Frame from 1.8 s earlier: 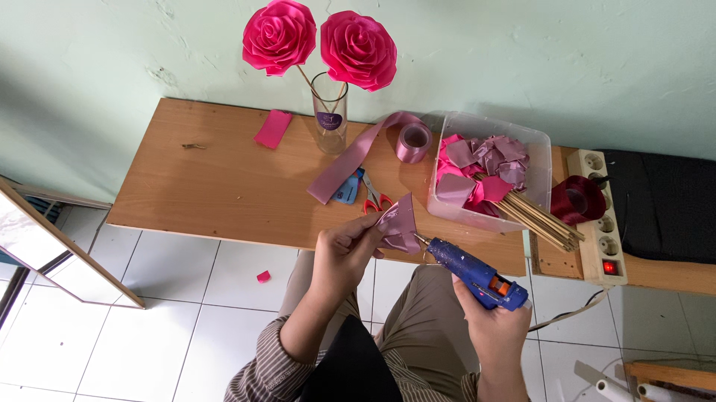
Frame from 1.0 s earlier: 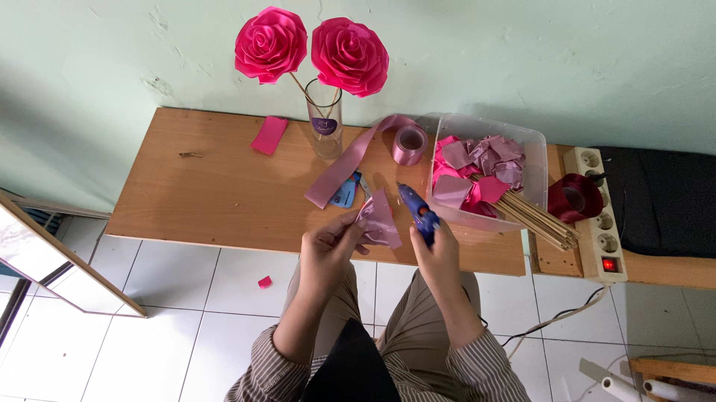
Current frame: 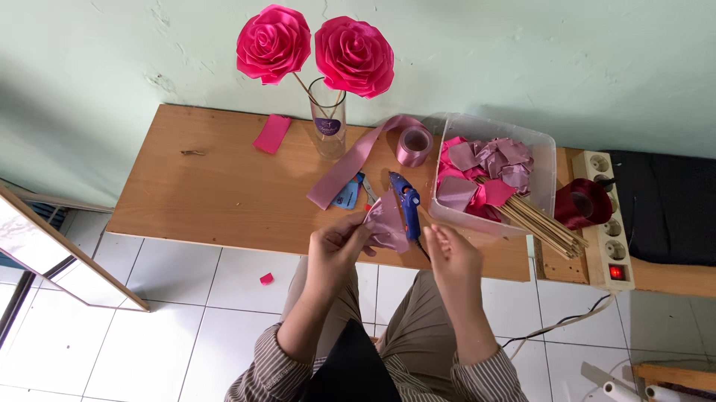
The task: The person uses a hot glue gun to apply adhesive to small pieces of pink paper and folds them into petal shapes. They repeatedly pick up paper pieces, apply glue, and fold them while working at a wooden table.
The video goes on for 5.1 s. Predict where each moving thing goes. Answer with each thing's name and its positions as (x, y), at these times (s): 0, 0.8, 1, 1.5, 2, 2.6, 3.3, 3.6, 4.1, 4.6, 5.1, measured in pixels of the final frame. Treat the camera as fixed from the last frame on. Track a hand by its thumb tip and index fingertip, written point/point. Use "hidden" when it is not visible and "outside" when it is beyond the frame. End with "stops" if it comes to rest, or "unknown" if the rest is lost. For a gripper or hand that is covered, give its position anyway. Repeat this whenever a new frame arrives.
mauve ribbon piece: (386, 223) (431, 235) (429, 237) (430, 244) (432, 238) (432, 238) (431, 233) (431, 228) (431, 262) (425, 246) (435, 239)
left hand: (370, 225)/(376, 214) (423, 275)/(426, 264) (421, 276)/(426, 266) (427, 287)/(422, 277) (426, 273)/(424, 266) (421, 257)/(385, 241) (419, 249)/(377, 243) (417, 250)/(378, 241) (405, 256)/(394, 220) (393, 248)/(394, 214) (412, 265)/(418, 261)
right hand: (426, 232)/(433, 224) (440, 272)/(466, 234) (437, 275)/(464, 240) (444, 285)/(456, 281) (440, 270)/(449, 273) (438, 262)/(461, 255) (434, 257)/(461, 238) (436, 254)/(458, 237) (521, 268)/(454, 227) (511, 260)/(445, 237) (465, 270)/(468, 250)

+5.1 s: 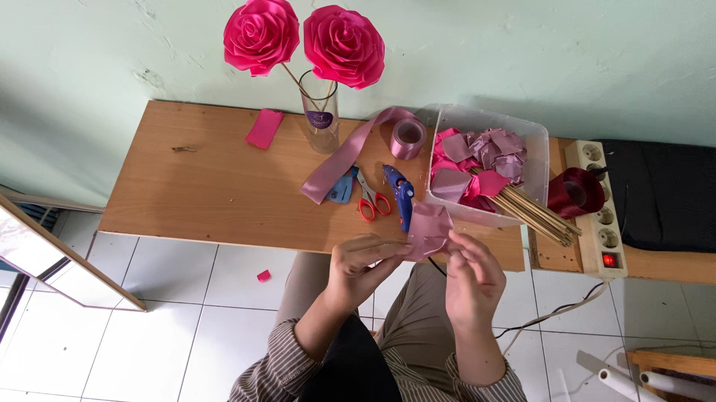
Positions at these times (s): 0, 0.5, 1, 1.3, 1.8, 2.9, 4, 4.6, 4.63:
mauve ribbon piece: (428, 230) (437, 231) (438, 234) (437, 237) (437, 238) (475, 140) hidden hidden hidden
mauve ribbon piece: (450, 184) (450, 184) (450, 184) (450, 184) (450, 184) (450, 184) (394, 223) (359, 220) (357, 219)
left hand: (406, 256)/(411, 252) (412, 260)/(417, 253) (421, 258)/(412, 250) (418, 255)/(401, 239) (419, 250)/(381, 224) (389, 233)/(371, 203) (384, 225)/(387, 229) (350, 213)/(351, 212) (350, 214)/(353, 212)
right hand: (458, 261)/(461, 240) (431, 261)/(437, 257) (431, 258)/(438, 262) (430, 257)/(440, 263) (432, 256)/(455, 259) (464, 153)/(485, 143) (401, 248)/(387, 245) (396, 207)/(408, 195) (395, 206)/(406, 195)

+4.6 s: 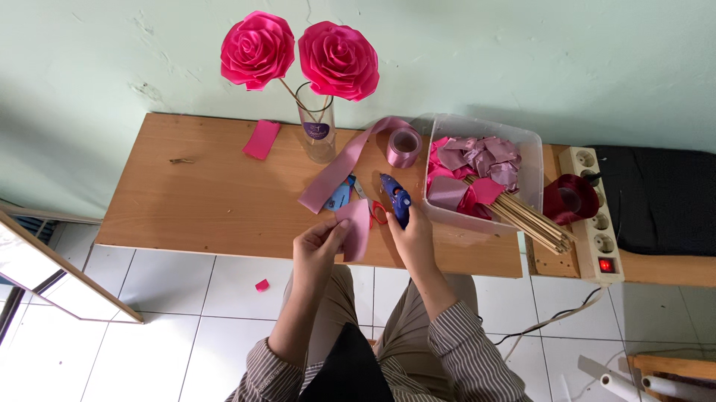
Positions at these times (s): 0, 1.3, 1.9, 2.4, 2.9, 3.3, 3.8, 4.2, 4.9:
blue hot glue gun: (396, 199) (457, 264) (456, 264) (460, 267) (448, 273) (444, 270) (434, 257) (403, 211) (395, 205)
mauve ribbon piece: (354, 229) (384, 254) (384, 255) (377, 240) (363, 225) (364, 226) (356, 221) stops
left hand: (346, 223)/(349, 222) (371, 246)/(376, 240) (371, 246)/(375, 241) (360, 235)/(365, 233) (346, 223)/(351, 225) (347, 222)/(354, 228) (342, 220)/(347, 214) (333, 220)/(336, 215) (340, 220)/(343, 215)
right hand: (391, 215)/(402, 204) (439, 269)/(454, 296) (440, 269)/(454, 300) (443, 271)/(451, 273) (432, 278)/(438, 281) (430, 276)/(438, 276) (422, 269)/(445, 287) (404, 223)/(409, 217) (387, 233)/(414, 211)

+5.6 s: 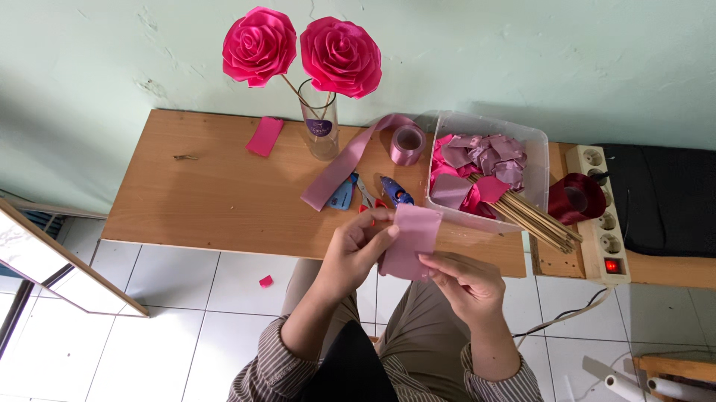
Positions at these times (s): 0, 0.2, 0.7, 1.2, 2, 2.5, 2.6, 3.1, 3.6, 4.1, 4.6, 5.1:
mauve ribbon piece: (411, 241) (424, 232) (442, 217) (441, 215) (445, 226) (440, 227) (433, 228) (402, 243) (403, 258) (390, 269) (389, 273) (396, 263)
left hand: (396, 232)/(398, 221) (411, 263)/(399, 219) (422, 261)/(419, 234) (425, 251)/(424, 237) (421, 254)/(421, 241) (410, 251)/(413, 237) (405, 246)/(397, 225) (395, 230)/(399, 221) (400, 235)/(408, 228) (398, 235)/(410, 245) (401, 238)/(401, 259) (401, 232)/(410, 235)
right hand: (431, 269)/(424, 260) (439, 261)/(434, 250) (439, 248)/(444, 238) (434, 241)/(439, 234) (426, 248)/(430, 234) (423, 245)/(427, 239) (414, 248)/(418, 244) (416, 256)/(406, 248) (426, 247)/(427, 245) (418, 259)/(409, 253) (410, 264)/(407, 254) (440, 272)/(433, 244)

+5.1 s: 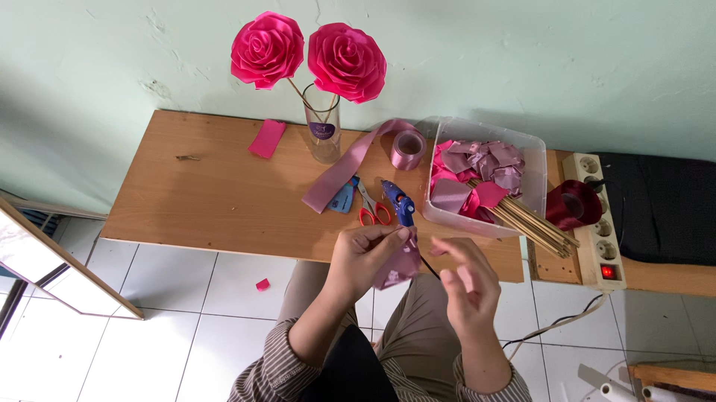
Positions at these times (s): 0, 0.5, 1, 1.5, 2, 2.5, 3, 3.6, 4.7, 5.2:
blue hot glue gun: (398, 203) (398, 203) (398, 203) (400, 203) (402, 205) (471, 240) (463, 267) (463, 268) (472, 268) (470, 274)
mauve ribbon piece: (398, 262) (402, 268) (415, 232) (369, 218) (375, 230) (389, 234) (400, 239) (401, 243) (399, 241) (394, 236)
left hand: (404, 232)/(413, 235) (419, 242)/(422, 243) (411, 259)/(401, 209) (371, 222)/(357, 221) (372, 229)/(372, 219) (375, 231)/(386, 217) (386, 237)/(399, 224) (387, 241)/(401, 230) (382, 241)/(397, 228) (377, 235)/(394, 224)
right hand: (443, 271)/(436, 244) (413, 260)/(416, 266) (433, 238)/(433, 237) (402, 230)/(419, 213) (395, 220)/(402, 221) (448, 254)/(454, 246) (442, 269)/(452, 273) (443, 271)/(453, 262) (455, 271)/(474, 301) (452, 279)/(467, 303)

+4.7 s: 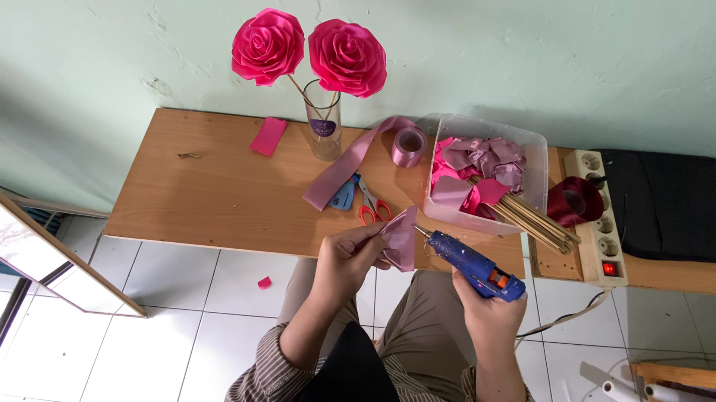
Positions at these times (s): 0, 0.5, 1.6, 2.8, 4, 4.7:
blue hot glue gun: (472, 265) (470, 271) (468, 273) (401, 198) stops
mauve ribbon piece: (399, 238) (395, 233) (392, 227) (366, 216) (410, 229) (414, 229)
left hand: (382, 238)/(397, 225) (378, 232)/(395, 221) (377, 225)/(389, 215) (348, 218)/(353, 206) (392, 243)/(387, 209) (406, 261)/(410, 252)
right hand: (456, 268)/(475, 298) (453, 276)/(468, 299) (453, 276)/(471, 304) (399, 212)/(406, 203) (416, 260)/(443, 217) (424, 274)/(442, 247)

